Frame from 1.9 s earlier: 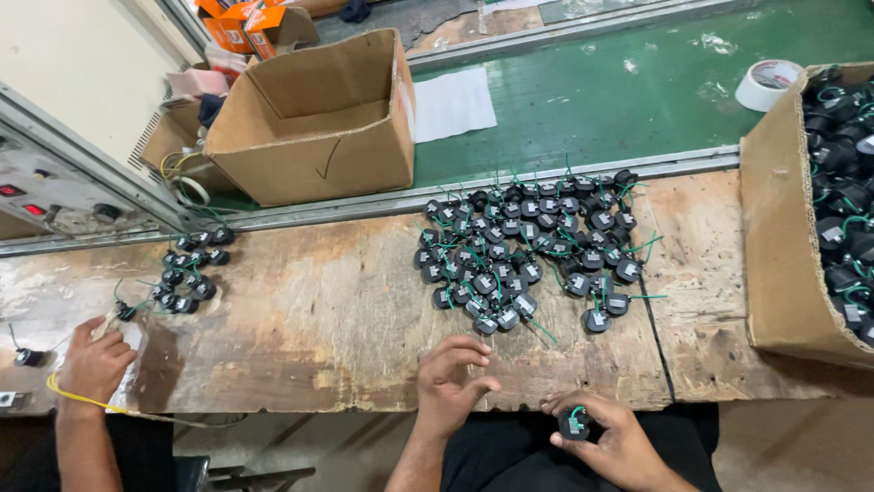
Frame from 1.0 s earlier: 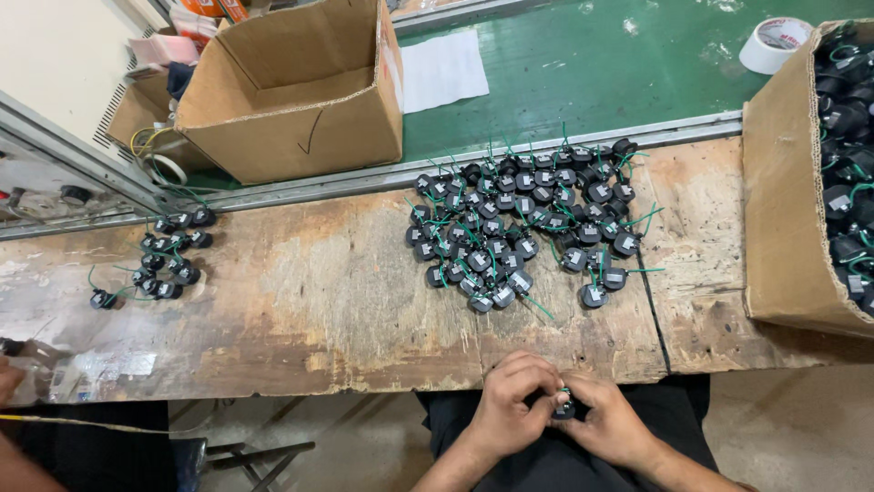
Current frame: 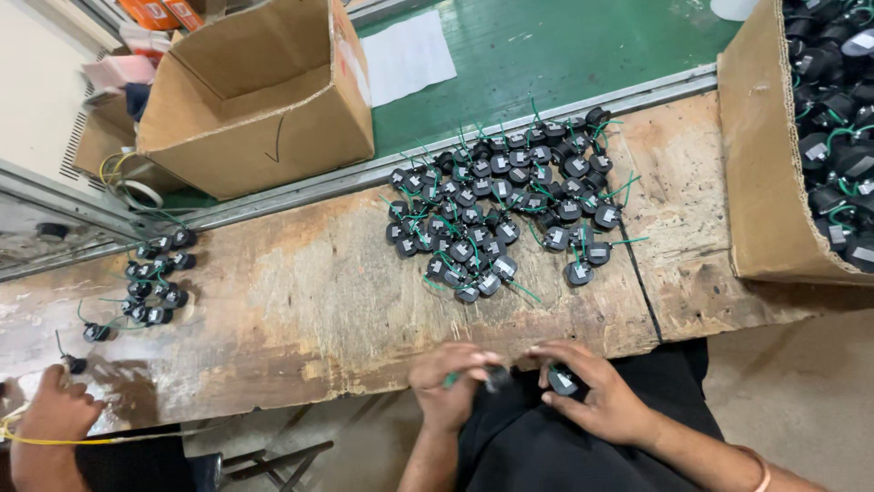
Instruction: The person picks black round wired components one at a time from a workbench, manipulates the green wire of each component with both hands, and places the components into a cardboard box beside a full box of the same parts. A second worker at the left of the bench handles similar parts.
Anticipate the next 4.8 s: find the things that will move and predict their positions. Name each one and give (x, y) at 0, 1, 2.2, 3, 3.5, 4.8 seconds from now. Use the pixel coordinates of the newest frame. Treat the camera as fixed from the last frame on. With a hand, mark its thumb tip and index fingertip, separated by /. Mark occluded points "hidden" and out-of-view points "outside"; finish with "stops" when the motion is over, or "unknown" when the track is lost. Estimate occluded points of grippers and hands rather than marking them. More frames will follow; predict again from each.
black round component with green wire: (496, 377) (563, 382) hidden hidden hidden hidden
black round component with green wire: (436, 268) (436, 268) (542, 388) (584, 379) (583, 382) (601, 366)
black round component with green wire: (467, 292) (467, 292) (467, 292) (464, 321) (553, 370) (573, 350)
black round component with green wire: (488, 284) (488, 284) (488, 284) (488, 284) (488, 284) (548, 368)
left hand: (493, 365)/(484, 357) (434, 300)/(434, 282) (534, 371)/(511, 367) (454, 324)/(444, 313) (541, 383)/(534, 366) (533, 352)/(528, 346)
right hand: (547, 399)/(535, 353) (549, 403)/(531, 354) (537, 417)/(535, 374) (544, 396)/(539, 358) (547, 394)/(543, 367) (562, 376)/(554, 333)

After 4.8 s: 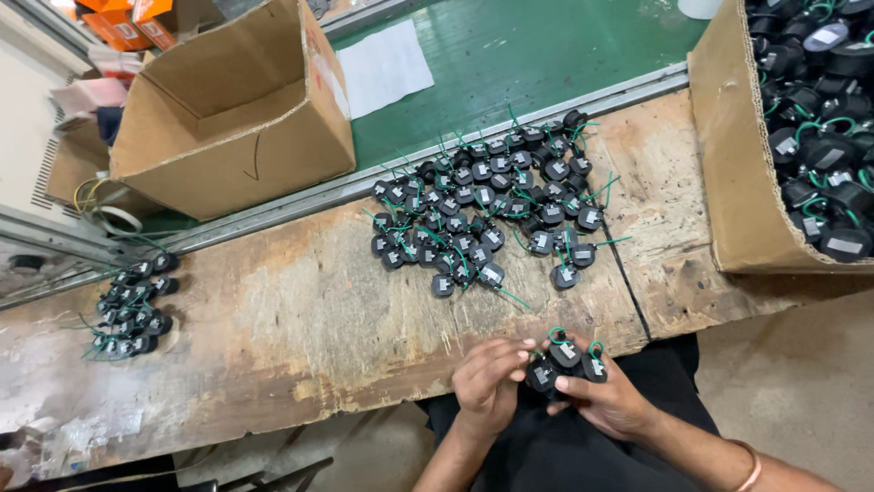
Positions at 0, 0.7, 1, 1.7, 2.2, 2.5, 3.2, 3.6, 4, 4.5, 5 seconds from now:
black round component with green wire: (594, 366) (606, 352) (604, 349) (602, 357) (602, 365) (590, 369) (581, 369) (570, 377) (595, 370) outside outside
black round component with green wire: (565, 353) (582, 339) (579, 333) (579, 340) (578, 351) (563, 352) (549, 347) (539, 354) (563, 346) hidden hidden
black round component with green wire: (541, 374) (558, 364) (557, 355) (545, 339) (545, 359) (533, 364) hidden hidden hidden hidden hidden
black round component with green wire: (442, 286) (443, 279) (441, 323) (551, 370) (555, 390) (543, 397) hidden hidden hidden hidden hidden
black round component with green wire: (464, 272) (464, 272) (464, 272) (464, 272) (465, 275) (447, 302) (541, 375) (539, 378) (563, 374) hidden hidden
left hand: (526, 358)/(521, 352) (465, 304)/(444, 278) (444, 322)/(441, 312) (542, 377)/(533, 365) (476, 308)/(471, 292) (438, 301)/(438, 286) (532, 373)/(528, 362) (538, 369)/(526, 363) (435, 316)/(417, 301) (445, 314)/(437, 309) (446, 315)/(439, 309)
right hand: (556, 379)/(546, 336) (579, 365)/(560, 326) (576, 353)/(560, 316) (564, 373)/(560, 324) (574, 384)/(556, 337) (559, 382)/(541, 332) (554, 385)/(536, 330) (537, 397)/(522, 339) (559, 388)/(542, 326) outside outside

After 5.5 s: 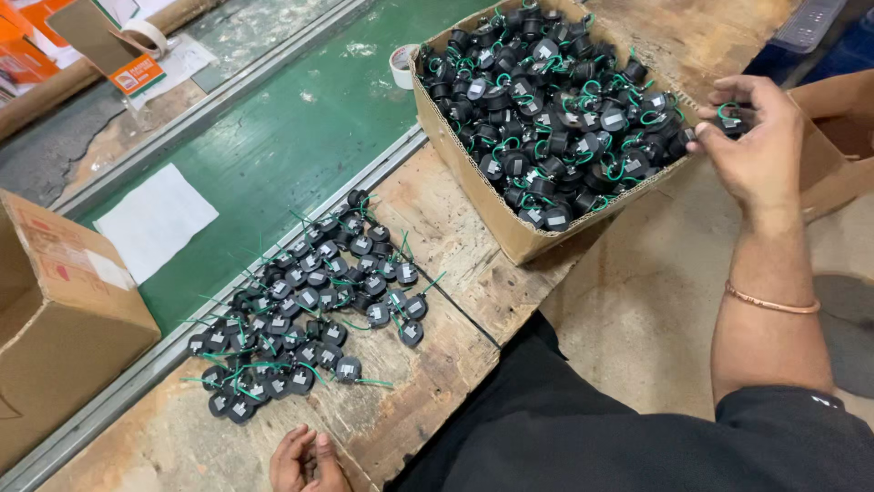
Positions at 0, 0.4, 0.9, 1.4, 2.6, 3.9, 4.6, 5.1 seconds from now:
black round component with green wire: hidden hidden hidden (305, 379) (320, 396) (442, 448) (450, 416) (444, 415)
black round component with green wire: hidden hidden hidden hidden hidden (323, 412) (371, 426) (391, 429)
left hand: (322, 423)/(309, 426) (323, 429)/(312, 431) (331, 432)/(321, 432) (331, 432)/(321, 432) (332, 394)/(302, 391) (429, 436)/(411, 444) (367, 423)/(364, 404) (391, 426)/(377, 419)
right hand: (700, 126)/(712, 90) (671, 162)/(685, 111) (673, 121)/(676, 98) (672, 130)/(681, 105) (552, 284)/(546, 265) (450, 465)/(429, 442) (444, 442)/(415, 416) (441, 449)/(407, 400)

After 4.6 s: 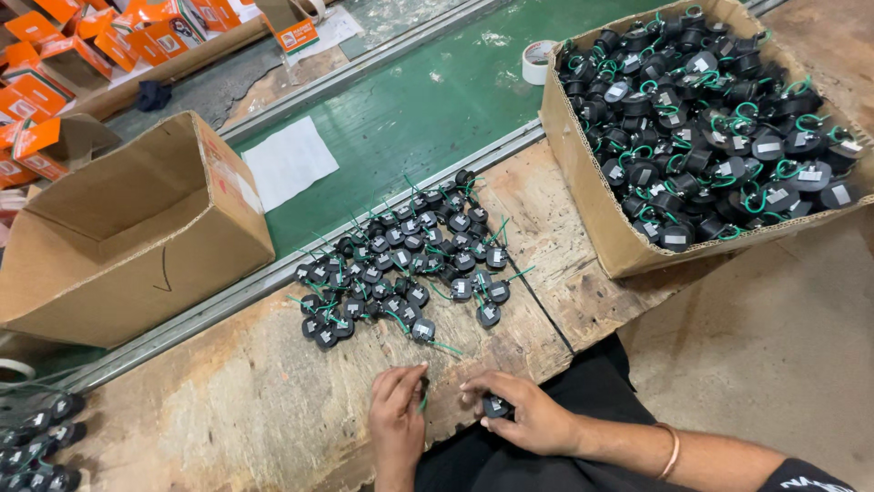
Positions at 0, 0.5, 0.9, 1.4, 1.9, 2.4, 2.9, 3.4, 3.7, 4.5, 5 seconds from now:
black round component with green wire: (421, 388) (440, 397) (487, 419) (492, 418) (490, 428) (485, 404) hidden hidden hidden hidden hidden
black round component with green wire: (343, 327) (343, 327) (343, 327) (343, 327) (369, 345) (417, 413) (492, 418) (499, 422) stops
black round component with green wire: (325, 338) (325, 338) (325, 338) (325, 338) (325, 338) (325, 338) (325, 338) (325, 338) (360, 346) (470, 415) (474, 418)
left hand: (417, 385)/(419, 366) (440, 394)/(429, 383) (474, 413)/(468, 407) (361, 347)/(349, 340) (375, 344)/(364, 333) (407, 394)/(402, 381) (486, 430)/(466, 418) (342, 342)/(311, 337) (375, 355)/(342, 340) (461, 404)/(457, 393) (478, 420)/(458, 413)
right hand: (486, 425)/(465, 392) (481, 431)/(460, 375) (483, 443)/(476, 416) (483, 441)/(474, 416) (483, 442)/(465, 434) (478, 443)/(455, 397) (477, 448)/(475, 420) (478, 457)/(488, 428) (479, 464)/(489, 435) (473, 442)/(458, 397) (476, 446)/(467, 416)

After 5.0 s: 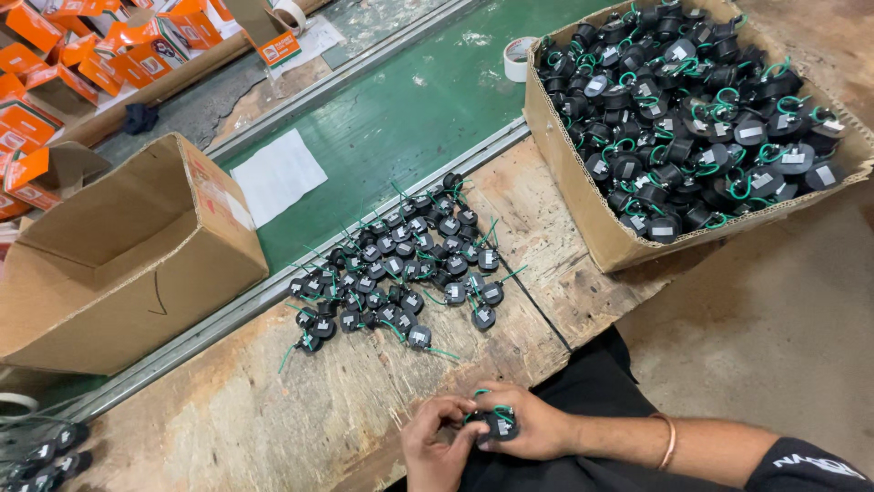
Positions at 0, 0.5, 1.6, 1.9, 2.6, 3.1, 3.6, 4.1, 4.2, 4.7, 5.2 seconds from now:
black round component with green wire: (503, 425) (595, 336) hidden hidden hidden hidden hidden hidden hidden hidden hidden
black round component with green wire: (477, 422) (558, 333) outside hidden hidden hidden hidden hidden hidden hidden hidden
black round component with green wire: (419, 336) (419, 336) (419, 336) (419, 336) (419, 336) (423, 391) (481, 404) (472, 398) (474, 403) hidden hidden
black round component with green wire: hidden (408, 322) (408, 322) (408, 322) (404, 348) (405, 383) (407, 387) (405, 386) (404, 388) (469, 397) (473, 414)
left hand: (482, 423)/(461, 418) (391, 405)/(384, 396) (397, 387)/(391, 384) (395, 389)/(384, 381) (379, 368)/(374, 354) (403, 389)/(401, 381) (476, 393)/(455, 399) (392, 423)/(406, 393) (411, 413)/(414, 404) (447, 381)/(433, 370) (468, 404)/(443, 407)
right hand: (481, 449)/(471, 419) (558, 355)/(545, 324) outside outside (492, 428)/(462, 406) (474, 412)/(449, 350) (477, 430)/(477, 401) (468, 414)/(449, 394) (465, 419)/(445, 399) (468, 425)/(447, 391) (464, 429)/(461, 409)

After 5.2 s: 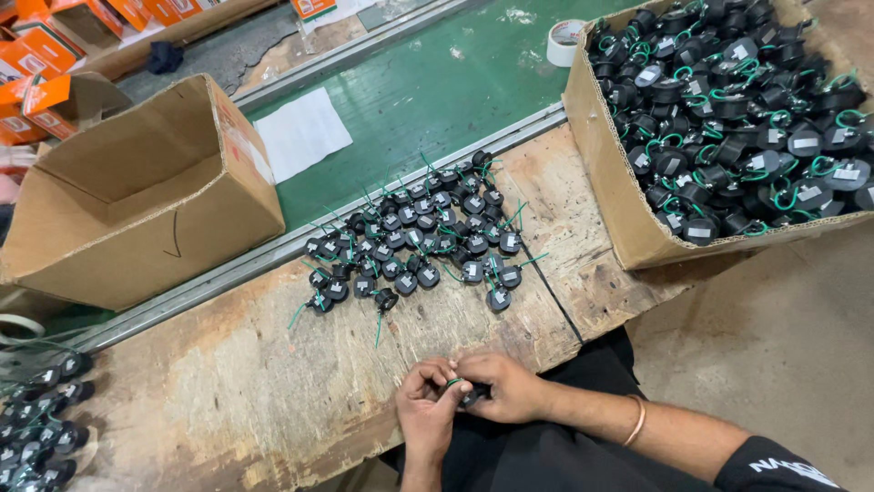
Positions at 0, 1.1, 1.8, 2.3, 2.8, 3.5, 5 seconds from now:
cardboard box full of black components: (721, 130) (721, 130) (712, 123) (716, 134) (712, 128) (741, 121) (723, 21)
black round component with green wire: (471, 394) (686, 124) hidden hidden hidden hidden hidden
left hand: (468, 384)/(443, 383) (415, 363)/(409, 363) (409, 362)/(403, 360) (400, 369)/(395, 368) (401, 372)/(397, 371) (389, 375)/(388, 374) (296, 305)/(274, 293)
right hand: (461, 407)/(461, 387) (674, 144)/(671, 123) (587, 268)/(575, 256) (572, 233)/(569, 218) (566, 218)/(565, 210) (615, 169)/(616, 163) (646, 235)/(640, 224)

